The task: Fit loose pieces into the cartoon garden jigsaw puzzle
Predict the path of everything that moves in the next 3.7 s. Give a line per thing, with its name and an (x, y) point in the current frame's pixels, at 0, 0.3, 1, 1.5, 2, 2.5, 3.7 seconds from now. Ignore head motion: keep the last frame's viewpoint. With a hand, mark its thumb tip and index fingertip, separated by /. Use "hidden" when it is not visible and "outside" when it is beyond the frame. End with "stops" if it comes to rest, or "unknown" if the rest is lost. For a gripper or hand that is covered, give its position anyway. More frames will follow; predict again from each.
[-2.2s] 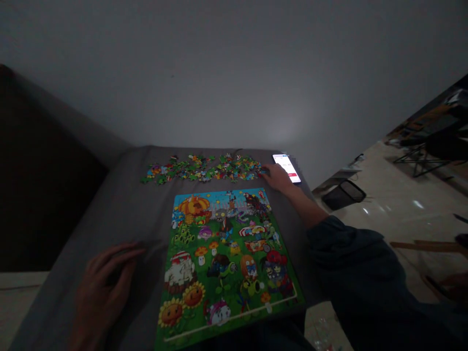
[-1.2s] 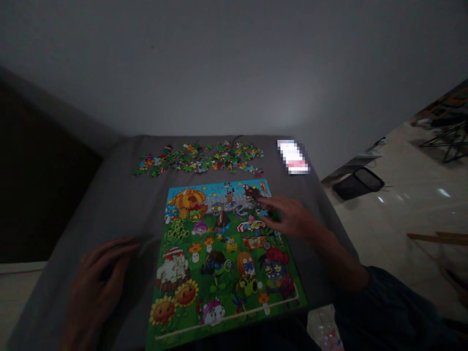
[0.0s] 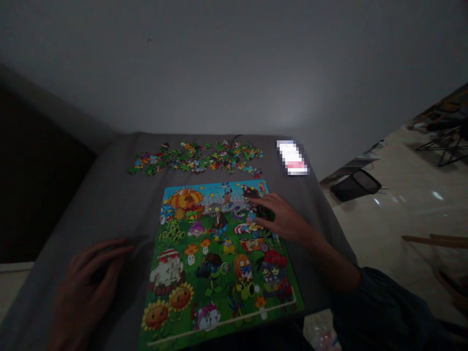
left hand: (123, 259)/(129, 251) (122, 258)/(128, 251) (121, 257)/(129, 250) (121, 257)/(130, 250) (124, 257)/(129, 250) (122, 257)/(130, 252) (178, 194)/(182, 186)
right hand: (253, 219)/(246, 199) (254, 214)/(247, 207) (249, 182)/(248, 182) (251, 180)/(245, 182) (244, 183)/(238, 184) (242, 197)/(236, 192) (258, 177)/(255, 165)

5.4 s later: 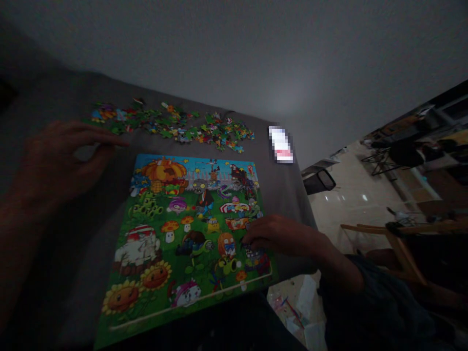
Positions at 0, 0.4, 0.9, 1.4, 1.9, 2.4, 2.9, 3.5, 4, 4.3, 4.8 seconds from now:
green and orange jigsaw piece: hidden hidden hidden (237, 149) (240, 156) hidden hidden (193, 307) (243, 277) stops
right hand: (251, 245)/(244, 249) (250, 242)/(235, 231) (243, 217)/(236, 205) (233, 151)/(234, 141) (236, 161)/(237, 152) (206, 310)/(189, 304) outside/(157, 350) (201, 318)/(195, 307) (253, 288)/(244, 283) (259, 285)/(249, 279) (260, 287)/(249, 274)

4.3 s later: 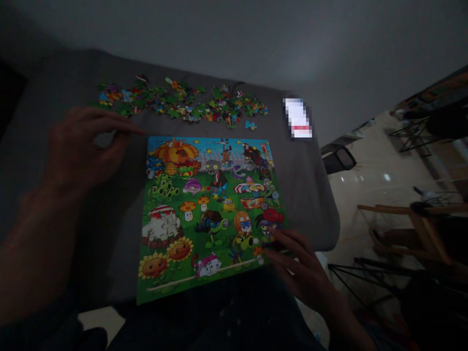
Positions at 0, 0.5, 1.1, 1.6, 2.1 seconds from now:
light blue jigsaw piece: (251, 125) (251, 125) (251, 125) (247, 125) (243, 186)
right hand: (275, 259)/(265, 253) (276, 261)/(265, 249) (287, 233)/(278, 218) (245, 128)/(247, 119) (254, 190)/(243, 183)

